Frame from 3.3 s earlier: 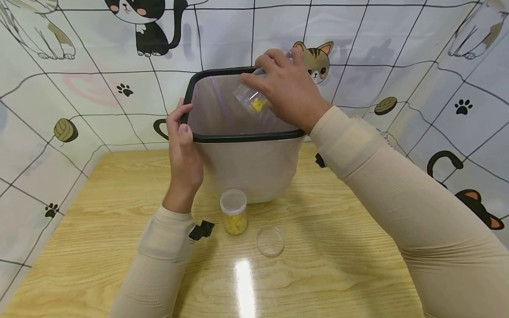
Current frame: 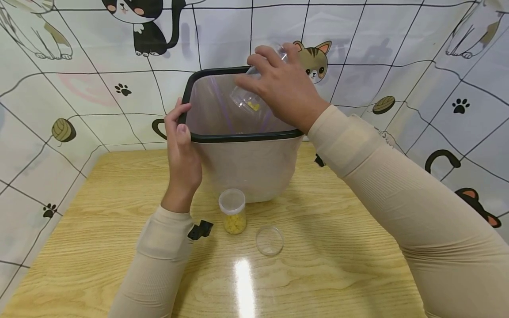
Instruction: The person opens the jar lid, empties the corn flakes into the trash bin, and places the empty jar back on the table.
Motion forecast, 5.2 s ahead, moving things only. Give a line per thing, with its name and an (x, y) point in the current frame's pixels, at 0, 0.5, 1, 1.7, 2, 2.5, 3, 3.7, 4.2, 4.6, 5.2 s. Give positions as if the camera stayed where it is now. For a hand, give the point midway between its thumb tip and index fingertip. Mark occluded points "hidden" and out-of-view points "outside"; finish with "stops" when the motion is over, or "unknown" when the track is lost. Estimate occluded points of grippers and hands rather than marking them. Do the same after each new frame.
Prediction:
wide clear plastic jar: (258, 80) (258, 79) (257, 77) (256, 74) (253, 74) (261, 66) (280, 69) (305, 71) (320, 88) (331, 122) (324, 168)
right hand: (256, 82) (256, 81) (254, 82) (252, 79) (251, 78) (257, 69) (285, 73) (298, 71) (321, 88) (328, 120) (319, 166)

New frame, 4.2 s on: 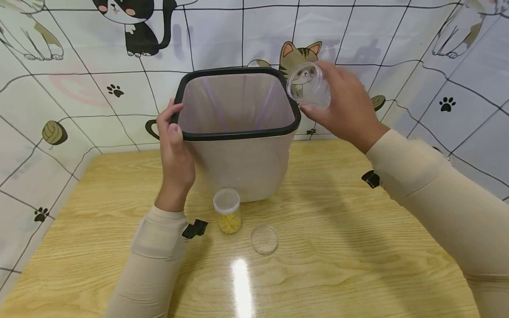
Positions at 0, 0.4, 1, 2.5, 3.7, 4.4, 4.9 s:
wide clear plastic jar: (310, 87) (322, 121) (316, 166) (304, 190) (306, 188) (307, 188) (311, 190)
left hand: (183, 113) (184, 113) (183, 113) (184, 112) (181, 108) (173, 112) (204, 156)
right hand: (311, 87) (319, 118) (311, 164) (303, 185) (307, 181) (310, 180) (313, 177)

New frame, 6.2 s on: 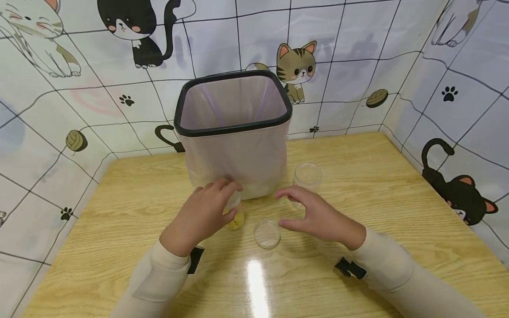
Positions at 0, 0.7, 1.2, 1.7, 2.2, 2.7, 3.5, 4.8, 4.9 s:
small clear screw-top jar of corn flakes: (234, 215) (252, 225) (274, 234) (275, 241) (275, 233) stops
translucent white screw lid: (231, 200) (247, 213) (265, 225) (262, 229) (260, 219) (260, 221) (258, 219) stops
left hand: (241, 200) (259, 215) (280, 227) (280, 230) (273, 218) (280, 218) (271, 217) stops
right hand: (279, 211) (271, 219) (266, 239) (269, 250) (268, 242) stops

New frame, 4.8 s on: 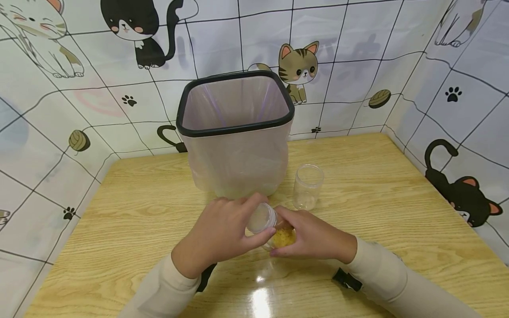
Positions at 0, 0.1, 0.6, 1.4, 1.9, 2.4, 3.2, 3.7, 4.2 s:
translucent white screw lid: (260, 217) (260, 217) (259, 218) (258, 219) (258, 222) (257, 222) (257, 220) (253, 214) (242, 194)
left hand: (272, 219) (272, 219) (269, 221) (267, 223) (274, 221) (274, 221) (271, 219) (264, 210) (253, 194)

